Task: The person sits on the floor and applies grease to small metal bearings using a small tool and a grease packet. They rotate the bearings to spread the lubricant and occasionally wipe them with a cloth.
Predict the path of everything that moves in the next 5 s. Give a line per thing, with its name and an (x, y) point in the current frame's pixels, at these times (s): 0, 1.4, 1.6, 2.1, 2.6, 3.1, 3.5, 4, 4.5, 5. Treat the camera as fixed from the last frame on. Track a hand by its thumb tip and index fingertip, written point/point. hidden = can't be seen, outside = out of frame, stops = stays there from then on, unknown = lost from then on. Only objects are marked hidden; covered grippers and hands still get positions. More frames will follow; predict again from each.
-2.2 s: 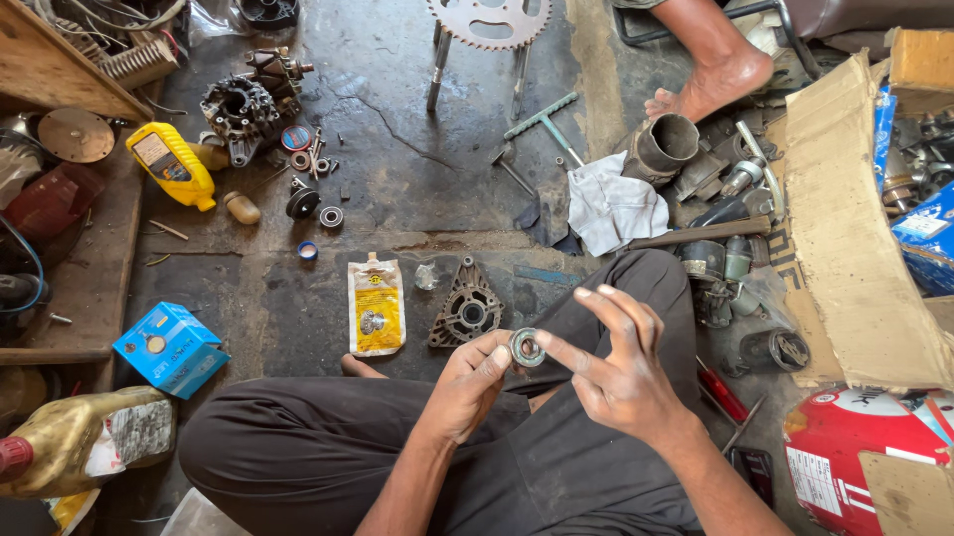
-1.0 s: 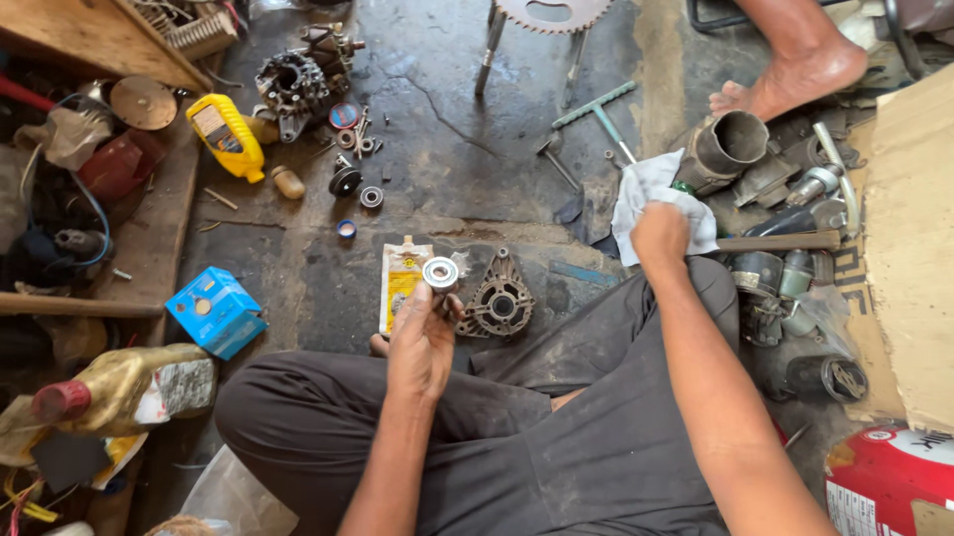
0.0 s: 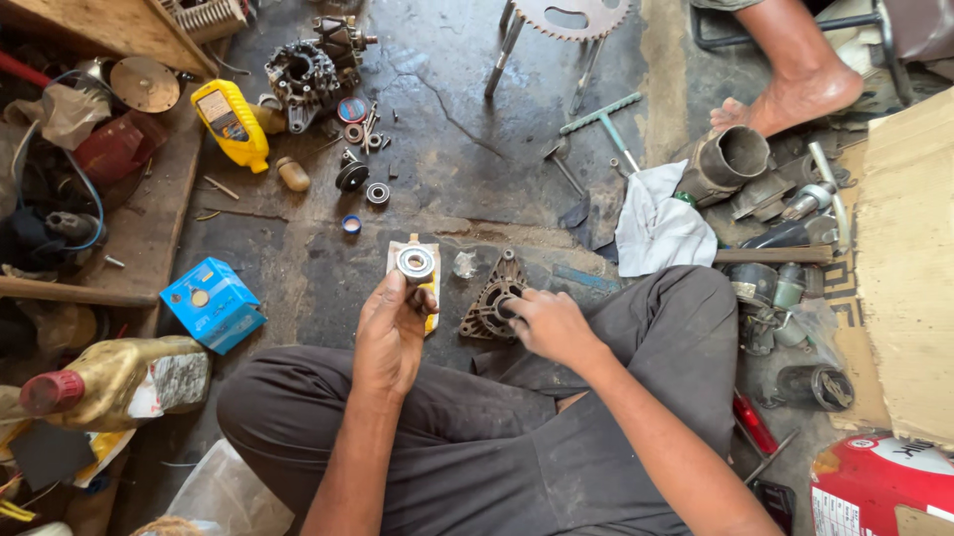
small metal ball bearing: (416, 262) (453, 277) (453, 274) (458, 276) (469, 283) (511, 317) (526, 330) (534, 335) (552, 342) (546, 348)
black bearing seal ring: (505, 308) (508, 308) (507, 311) (508, 312) (588, 315) (585, 337) (541, 338) (536, 335) (552, 342) (546, 348)
triangular metal alternator housing: (495, 302) (477, 316) stops
left hand: (392, 276)/(416, 267) (432, 283)/(454, 280) (434, 282)/(456, 274) (438, 285)/(458, 270) (448, 293)/(470, 280) (492, 327)/(511, 320) (512, 344)/(525, 335) (519, 349)/(529, 343) (527, 348)/(536, 335) (528, 358)/(533, 345)
right hand: (512, 323)/(507, 305) (498, 301)/(499, 287) (520, 303)/(519, 290) (506, 318)/(517, 300) (589, 325)/(595, 325) (595, 355)/(613, 346) (563, 339)/(558, 332) (557, 337)/(555, 326) (572, 341)/(565, 326) (561, 348)/(555, 331)

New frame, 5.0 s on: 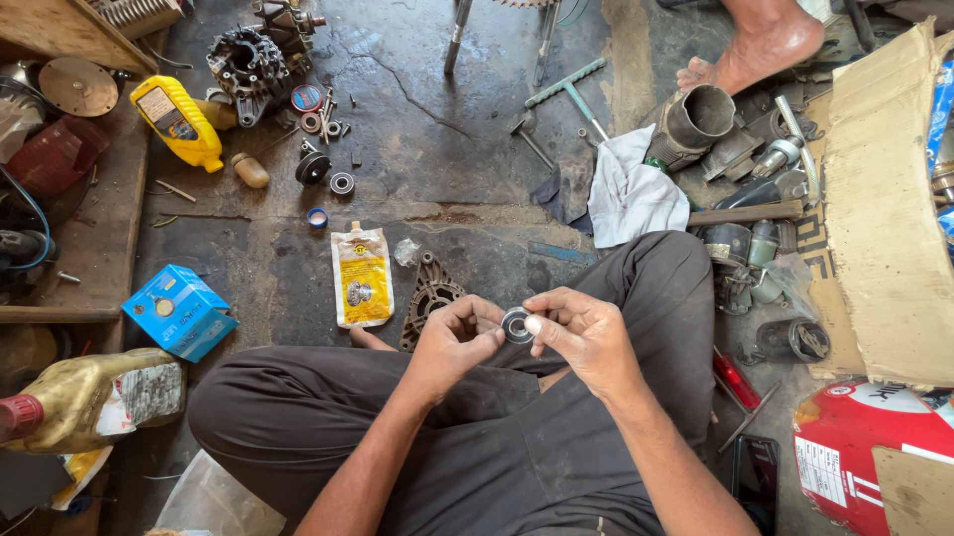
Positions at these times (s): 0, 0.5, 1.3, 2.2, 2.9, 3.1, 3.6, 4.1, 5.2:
small metal ball bearing: (517, 325) (507, 333) (523, 334) (524, 322) (515, 332) (515, 334) (509, 335) (500, 335) (518, 329)
black bearing seal ring: (517, 325) (507, 333) (523, 334) (524, 322) (515, 332) (515, 334) (509, 335) (500, 335) (518, 329)
left hand: (501, 335)/(504, 322) (495, 344)/(484, 337) (508, 338)/(511, 326) (510, 336)/(508, 326) (510, 332)/(515, 323) (516, 335)/(519, 325) (512, 333)/(515, 329) (506, 331)/(507, 330) (514, 326)/(524, 322)
right hand: (531, 323)/(525, 306) (522, 331)/(513, 314) (540, 343)/(525, 310) (536, 339)/(535, 302) (525, 361)/(521, 312) (521, 357)/(516, 312) (514, 359)/(509, 314) (505, 359)/(504, 314) (503, 342)/(532, 311)

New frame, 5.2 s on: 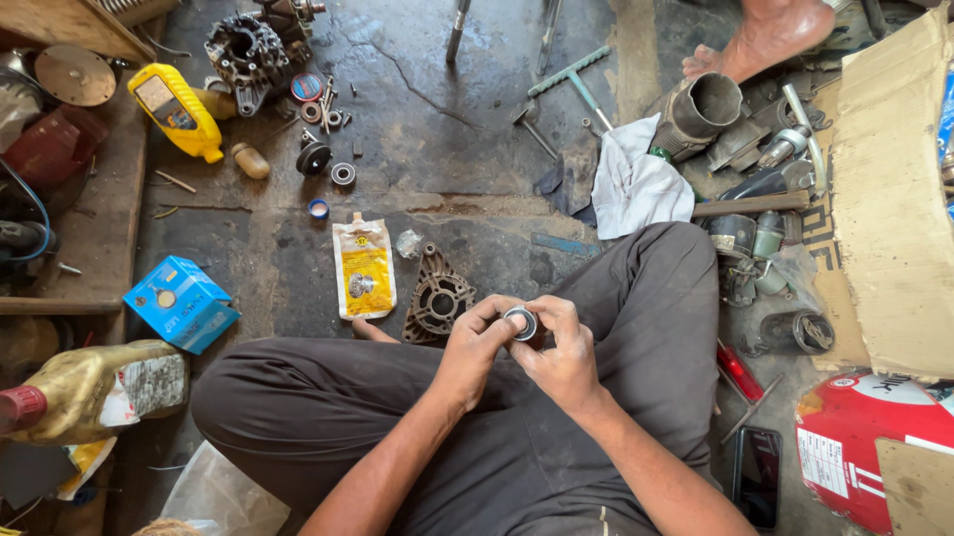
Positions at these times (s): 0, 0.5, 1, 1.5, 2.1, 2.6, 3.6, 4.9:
small metal ball bearing: (520, 323) (523, 321) (501, 305) (497, 274) (601, 268) hidden hidden hidden
black bearing seal ring: (520, 323) (523, 321) (501, 305) (497, 274) hidden hidden hidden hidden
white cloth rag: (639, 183) (639, 183) (639, 183) (623, 165) (635, 275) (565, 258) (576, 276) (569, 262)
left hand: (516, 320)/(527, 315) (518, 318)/(528, 319) (495, 303)/(507, 297) (493, 279)/(501, 265) (599, 273)/(607, 263) (568, 279)/(577, 261) (607, 308)/(573, 247) (542, 261)/(571, 238)
right hand: (505, 336)/(534, 304) (505, 326)/(536, 309) (525, 323)/(544, 287) (616, 185)/(614, 179) (712, 258)/(671, 251) (589, 290)/(588, 257) (598, 281)/(591, 253) (587, 283)/(578, 245)

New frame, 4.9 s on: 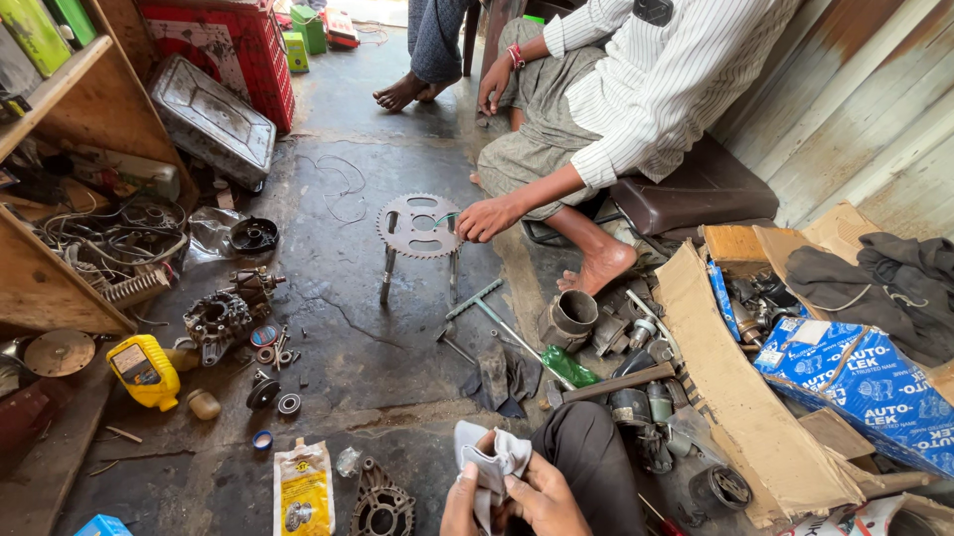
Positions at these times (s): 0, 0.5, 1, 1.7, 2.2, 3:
white cloth rag: (490, 462) (499, 463) (480, 460) (477, 465) (485, 460) (506, 449)
left hand: (467, 464)/(493, 441) (511, 486)/(496, 443) (472, 470)/(481, 442) (482, 481)/(472, 441) (448, 468)/(482, 467) (491, 494)/(477, 502)
right hand: (512, 480)/(501, 447) (511, 468)/(503, 451) (484, 483)/(480, 460) (477, 499)/(473, 465) (500, 478)/(487, 464) (529, 460)/(520, 441)

